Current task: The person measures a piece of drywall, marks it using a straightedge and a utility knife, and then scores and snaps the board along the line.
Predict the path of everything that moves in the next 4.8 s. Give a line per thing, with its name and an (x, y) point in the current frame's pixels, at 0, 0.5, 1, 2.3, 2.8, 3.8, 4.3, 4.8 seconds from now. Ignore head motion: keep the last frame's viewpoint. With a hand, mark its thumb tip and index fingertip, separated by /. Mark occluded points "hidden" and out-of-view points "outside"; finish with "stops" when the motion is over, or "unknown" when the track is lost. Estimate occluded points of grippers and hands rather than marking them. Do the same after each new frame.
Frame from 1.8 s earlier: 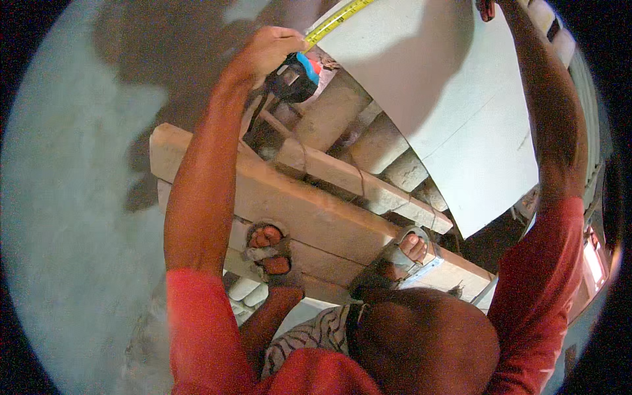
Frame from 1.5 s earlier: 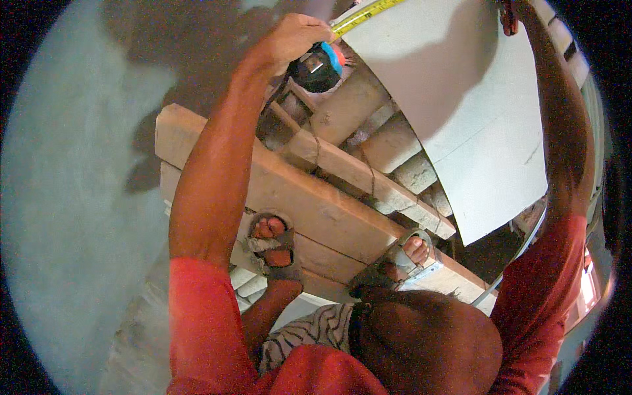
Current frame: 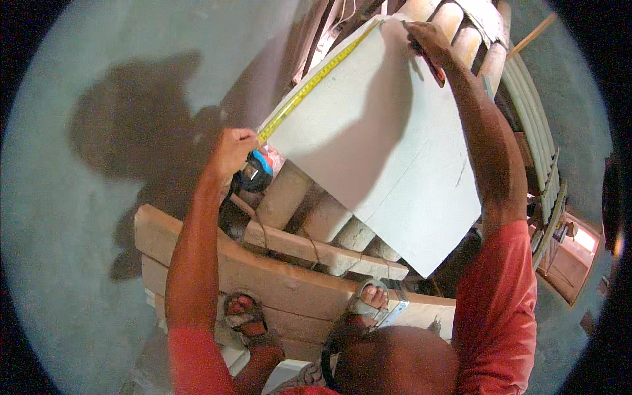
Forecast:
black and blue tape measure: (256, 170) (256, 170) (255, 170) (256, 170) (221, 222) (214, 308) stops
white drywall board: (385, 143) (385, 143) (385, 143) (385, 143) (385, 143) (385, 143) (385, 143) (402, 143)
long metal straightedge: (489, 91) (489, 91) (489, 91) (489, 91) (489, 91) (514, 226) (543, 218) (540, 217)
red and black utility knife: (431, 63) (408, 42) (406, 44) (398, 42) (482, 175) (488, 231) (514, 230) (484, 235)
left hand: (263, 138)/(266, 146) (260, 140)/(264, 146) (258, 141)/(262, 147) (260, 141)/(263, 148) (223, 179)/(206, 141) (197, 283)/(187, 279) (180, 227)/(166, 212) (302, 86)/(295, 79)
right hand: (412, 28)/(409, 30) (394, 24)/(392, 28) (388, 28)/(384, 24) (392, 29)/(394, 29) (481, 146)/(476, 146) (482, 232)/(493, 221) (506, 231)/(515, 222) (479, 242)/(488, 222)

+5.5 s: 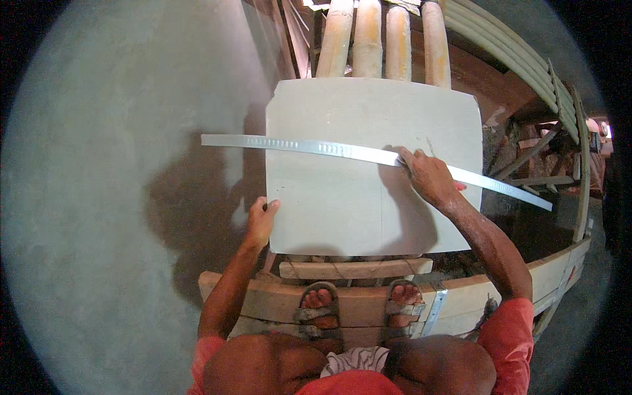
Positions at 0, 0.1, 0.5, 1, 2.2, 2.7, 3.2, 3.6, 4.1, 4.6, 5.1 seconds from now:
long metal straightedge: (385, 157) (376, 149) (349, 134) (359, 127) (366, 126) (354, 123) stops
red and black utility knife: (427, 172) (414, 162) (386, 141) (428, 138) (481, 214) (478, 142) (444, 142) stops
left hand: (276, 200)/(274, 201) (271, 188)/(267, 187) (246, 137)/(255, 136) (256, 127)/(262, 126) (265, 123)/(269, 126) stops
right hand: (410, 166)/(405, 150) (395, 155)/(389, 141) (370, 137)/(363, 123) (428, 136)/(425, 123) (480, 197)/(482, 196) (475, 149)/(470, 127) (443, 143)/(437, 127) (445, 146)/(445, 132) (444, 144)/(440, 131) stops

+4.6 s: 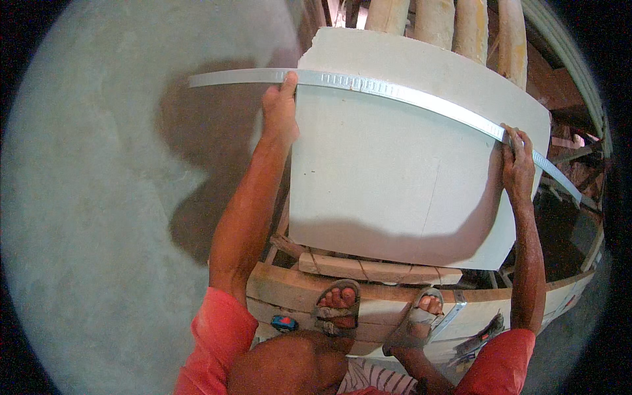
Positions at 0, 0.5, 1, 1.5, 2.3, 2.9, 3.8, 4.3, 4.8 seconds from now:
long metal straightedge: (407, 95) (407, 96) (410, 96) (420, 102) (420, 106) (420, 104) stops
left hand: (291, 74)/(298, 78) (289, 76)/(293, 78) (293, 74)/(295, 78) (285, 74)/(289, 76) (282, 73)/(285, 75) (280, 73)/(285, 74) (285, 72)/(281, 78) (302, 77)/(286, 67) (352, 108)/(330, 75)

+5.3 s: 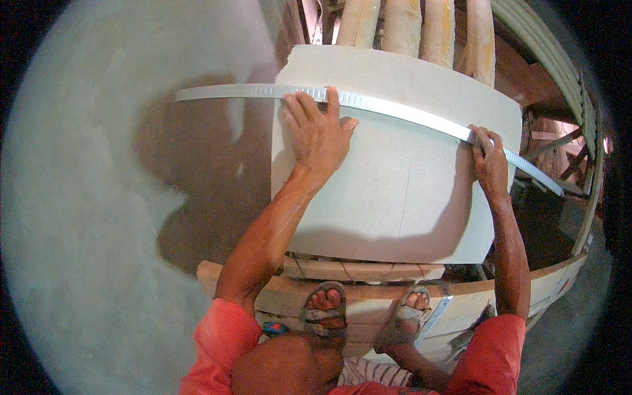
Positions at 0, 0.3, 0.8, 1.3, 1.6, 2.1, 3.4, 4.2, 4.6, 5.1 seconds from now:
long metal straightedge: (387, 109) (385, 107) (375, 105) (362, 105) (363, 106) (359, 100) (381, 106) (394, 110) (533, 108) (564, 197)
red and black utility knife: (478, 143) (490, 128) (311, 73) (295, 82) (296, 83) (315, 87) (426, 112) (422, 117) (540, 121) (567, 216)
left hand: (352, 123)/(330, 88) (356, 121)/(331, 90) (361, 127)/(332, 95) (364, 133)/(331, 89) (366, 132)/(335, 91) (363, 128)/(335, 95) (359, 127)/(334, 97) (345, 131)/(324, 96) (281, 141)/(267, 134) (284, 140)/(289, 143)
right hand: (477, 145)/(475, 127) (478, 120)/(480, 114) (315, 89)/(305, 72) (297, 93)/(290, 83) (300, 92)/(293, 83) (319, 94)/(314, 81) (441, 119)/(420, 100) (433, 129)/(430, 111) (534, 124)/(535, 102) (561, 219)/(567, 202)

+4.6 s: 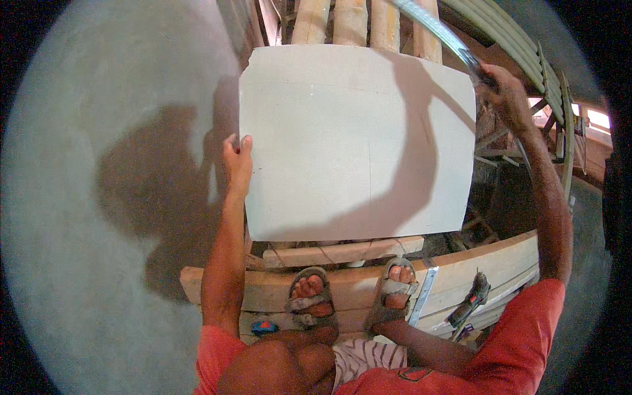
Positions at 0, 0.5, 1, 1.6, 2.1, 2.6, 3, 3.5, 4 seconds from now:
white drywall board: (357, 140) (357, 143) (362, 125) (358, 108) (369, 114) stops
long metal straightedge: (479, 71) (530, 150) (524, 175) (448, 136) (353, 108) (371, 141) (378, 109) (348, 87) (351, 84)
red and black utility knife: (488, 81) (537, 167) (535, 202) (472, 179) (351, 117) (422, 259) (400, 213) (371, 226) (378, 211)
left hand: (250, 137)/(237, 134) (252, 136)/(258, 141) (251, 120)/(256, 123) (250, 108)/(244, 107) (327, 85)/(342, 94) (320, 48)/(323, 53) (334, 7)/(334, 9) (328, 29)/(328, 31) (343, 73)/(330, 45)
right hand: (483, 85)/(480, 66) (532, 170)/(535, 155) (529, 212)/(533, 195) (468, 190)/(472, 167) (359, 135)/(368, 115) (417, 262)/(424, 238) (403, 219)/(417, 182) (369, 230)/(381, 210) (373, 216)/(385, 202)

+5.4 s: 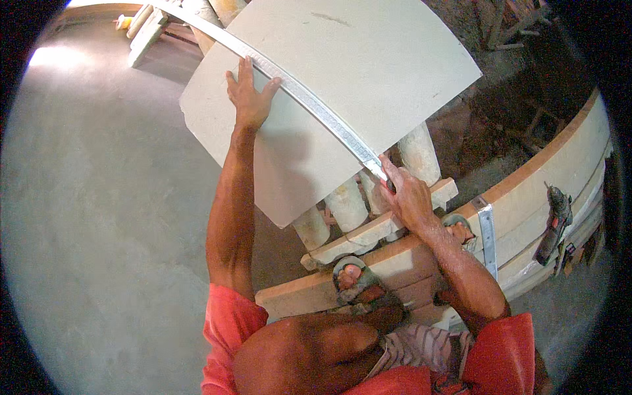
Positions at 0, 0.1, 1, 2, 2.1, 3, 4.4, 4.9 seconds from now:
long metal straightedge: (278, 76) (278, 76) (277, 74) (279, 74) (279, 74) (283, 74) (289, 85) (281, 77)
red and black utility knife: (386, 180) (388, 181) (389, 183) (389, 183) (389, 183) (400, 158) (386, 178) (338, 79)
left hand: (281, 79)/(247, 59) (280, 80)/(246, 59) (280, 84)/(248, 59) (291, 88)/(251, 59) (295, 90)/(252, 59) stops
right hand: (384, 185)/(385, 156) (384, 185)/(385, 156) (384, 184)/(385, 155) (384, 183)/(385, 155) (385, 184)/(386, 155) (389, 164)/(399, 139) (380, 185)/(384, 159) (339, 87)/(340, 70)

